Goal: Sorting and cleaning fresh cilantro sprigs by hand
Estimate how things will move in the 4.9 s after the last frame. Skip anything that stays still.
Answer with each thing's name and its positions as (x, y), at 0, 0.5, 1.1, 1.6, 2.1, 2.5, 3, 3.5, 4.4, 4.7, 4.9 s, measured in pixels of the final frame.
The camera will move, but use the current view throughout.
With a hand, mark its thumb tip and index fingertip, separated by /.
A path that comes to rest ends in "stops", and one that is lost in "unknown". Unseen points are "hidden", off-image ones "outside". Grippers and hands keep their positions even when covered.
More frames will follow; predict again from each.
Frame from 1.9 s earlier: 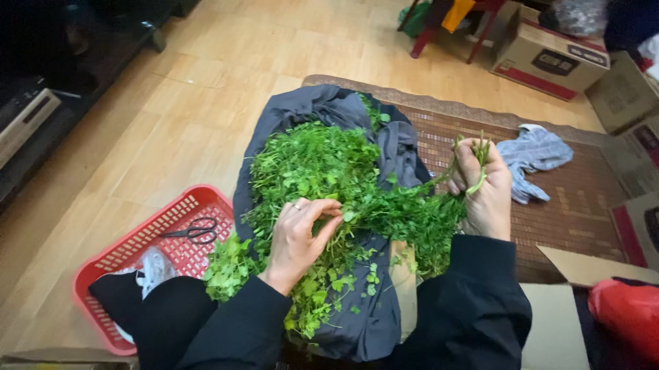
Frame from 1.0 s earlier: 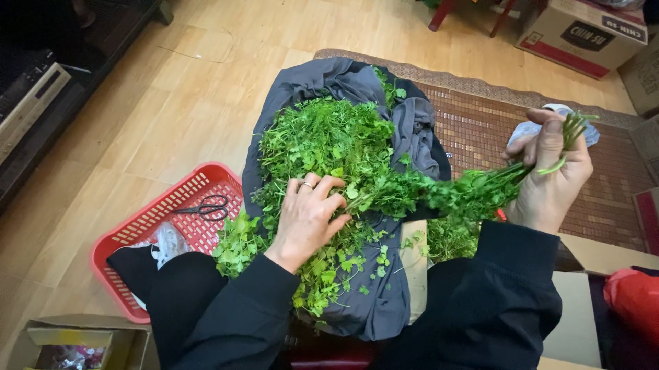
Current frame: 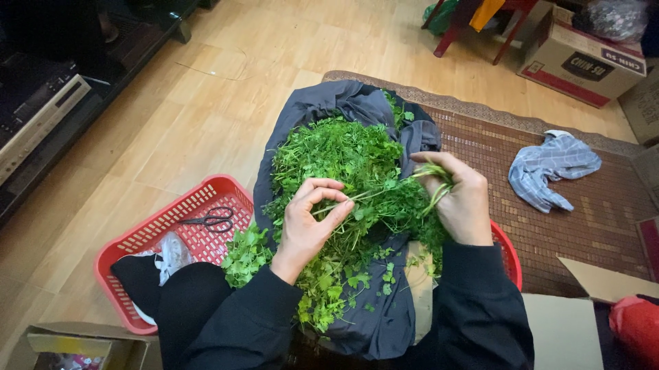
large bunch of cilantro: (422, 203) (397, 209) (401, 212) (474, 197) (496, 206) (404, 226) (421, 214) (406, 217) (414, 225) (408, 231) (380, 226)
left hand: (351, 204)/(345, 201) (346, 198)/(345, 198) (350, 200)/(352, 201) (362, 238)/(358, 223) (337, 207)/(348, 203) (331, 205)/(347, 205) (357, 212)/(346, 188) (338, 199)/(330, 168) (327, 199)/(330, 171) stops
right hand: (416, 176)/(413, 157) (374, 198)/(367, 190) (378, 195)/(375, 190) (530, 146)/(531, 150) (553, 145)/(542, 157) (390, 218)/(385, 197) (402, 192)/(404, 178) (380, 201)/(379, 172) (388, 184)/(390, 177) (376, 198)/(372, 189) (351, 204)/(351, 193)

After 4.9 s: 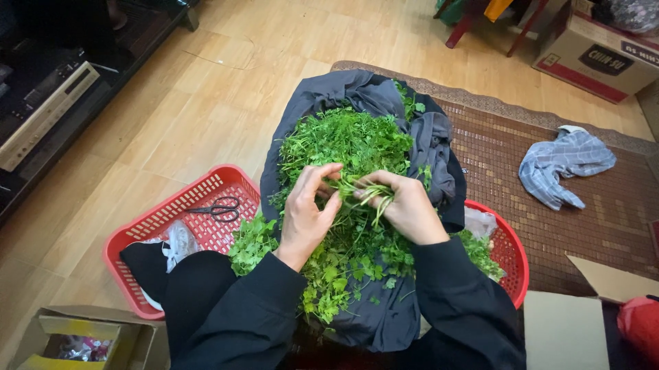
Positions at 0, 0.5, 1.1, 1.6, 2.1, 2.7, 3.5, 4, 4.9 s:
large bunch of cilantro: (386, 221) (427, 211) (453, 203) (467, 199) (459, 201) (455, 199) (455, 199) (405, 225) (403, 227)
left hand: (338, 193)/(341, 164) (334, 192)/(339, 167) (333, 193)/(341, 171) (331, 196)/(337, 173) (326, 194)/(352, 186) (373, 227)/(366, 214) (368, 214)/(367, 212) (359, 201)/(360, 200) (356, 199)/(355, 195)
right hand: (358, 198)/(358, 187) (426, 161)/(425, 157) (498, 140)/(487, 151) (526, 145)/(519, 152) (506, 145)/(492, 155) (500, 143)/(490, 154) (500, 145)/(486, 159) (378, 204)/(378, 190) (372, 202)/(369, 191)

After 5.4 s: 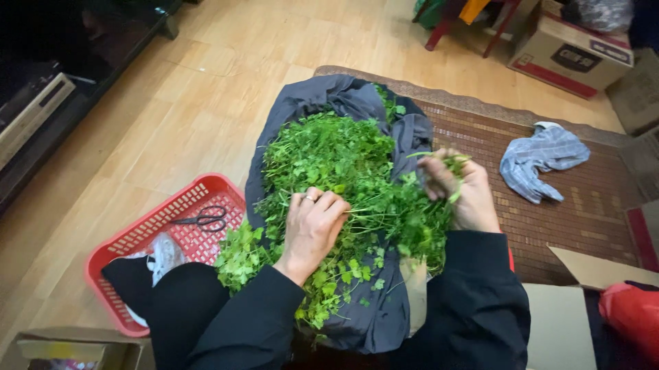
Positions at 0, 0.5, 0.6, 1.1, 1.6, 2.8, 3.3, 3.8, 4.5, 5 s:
large bunch of cilantro: (425, 214) (459, 206) (458, 206) (426, 210) (421, 210) (430, 208) (438, 203) (405, 222) (505, 224) (536, 228)
left hand: (347, 212)/(348, 211) (344, 210)/(346, 211) (346, 209)/(348, 211) (387, 218)/(377, 195) (395, 199)/(389, 183) (390, 226)/(380, 217) (368, 188)/(364, 183) (381, 198)/(364, 177) (395, 225)/(399, 214) (436, 265)/(446, 259)
right hand: (430, 159)/(426, 162) (512, 151)/(493, 154) (513, 147)/(496, 152) (445, 152)/(438, 157) (433, 156)/(435, 163) (459, 148)/(453, 156) (500, 141)/(486, 150) (381, 193)/(381, 189) (567, 167)/(548, 177) (632, 165)/(602, 173)

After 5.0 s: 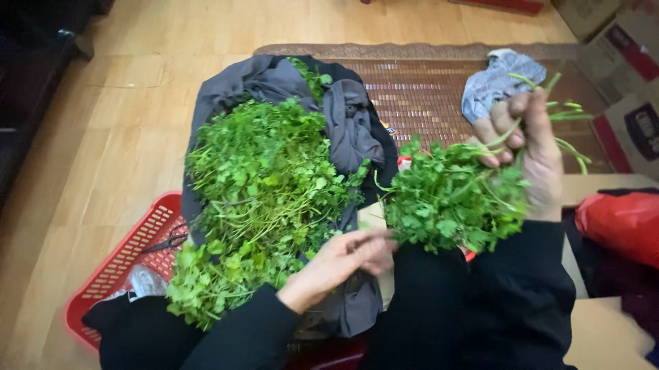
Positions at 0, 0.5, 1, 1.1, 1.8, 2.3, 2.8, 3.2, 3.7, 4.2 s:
large bunch of cilantro: (463, 190) (444, 216) (410, 223) (396, 232) (370, 237) (362, 244) (368, 236) (366, 241) (358, 253) (393, 217)
left hand: (381, 248)/(395, 235) (331, 203)/(351, 184) (329, 199)/(331, 180) (328, 198)/(331, 180) (313, 192)/(312, 178) (317, 198)/(320, 181) (301, 195)/(305, 178) (320, 215)/(329, 199) (335, 216)/(343, 211) (350, 228)/(357, 212)
right hand: (546, 97)/(518, 113) (512, 132)/(488, 149) (441, 147)/(419, 166) (403, 165)/(398, 174) (364, 182)/(366, 182) (342, 196)/(340, 188) (377, 175)/(376, 188) (365, 177)/(370, 188) (347, 196)/(343, 191) (426, 151)/(413, 164)

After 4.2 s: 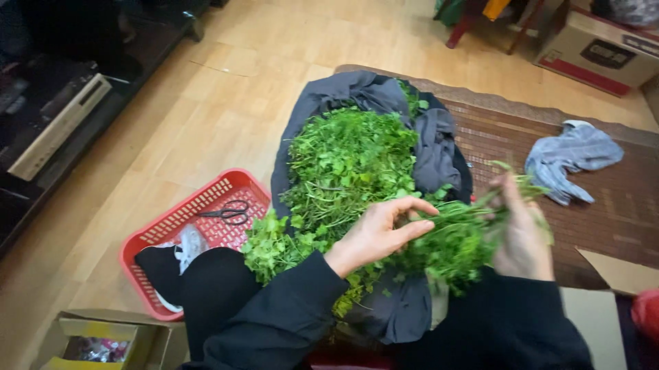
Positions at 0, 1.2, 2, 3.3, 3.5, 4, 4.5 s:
large bunch of cilantro: (458, 234) (508, 221) (474, 234) (481, 233) stops
left hand: (427, 229)/(434, 217) (348, 186)/(353, 181) (382, 191)/(386, 183) (335, 184)/(327, 168) (331, 190)/(324, 175) (351, 203)/(322, 160) (347, 203)/(322, 164)
right hand: (512, 180)/(495, 189) (536, 201)/(535, 197) (449, 252)/(447, 234) (418, 211)/(402, 172) (409, 200)/(402, 187) (410, 206)/(397, 172) (412, 198)/(401, 182)

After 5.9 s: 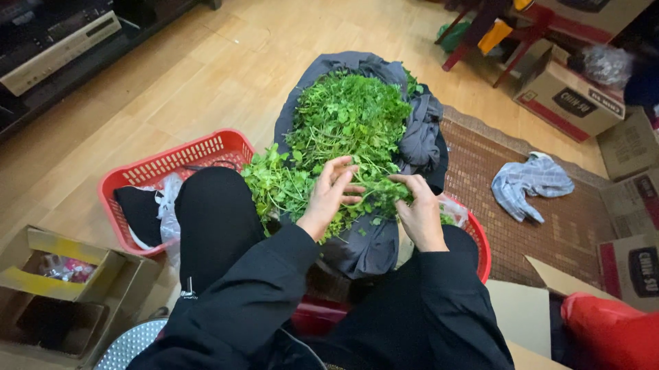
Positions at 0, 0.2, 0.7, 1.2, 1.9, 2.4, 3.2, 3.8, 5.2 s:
small bunch of cilantro: (385, 193) (383, 197) (368, 201) (386, 206) (416, 210) (406, 209) (384, 202) (421, 207) (399, 209)
left hand: (348, 172)/(348, 159) (343, 172)/(347, 166) (350, 181)/(351, 169) (346, 183)/(345, 168) (344, 192)/(344, 189) (353, 190)/(352, 187) (356, 185)/(355, 182) (343, 192)/(341, 183) (346, 175)/(349, 174)
right hand: (398, 201)/(389, 178) (399, 215)/(391, 170) (354, 212)/(364, 177) (390, 190)/(386, 179) (443, 186)/(438, 180) (393, 189)/(404, 174) (378, 198)/(375, 189) (455, 178)/(436, 188) (390, 185)/(389, 187)

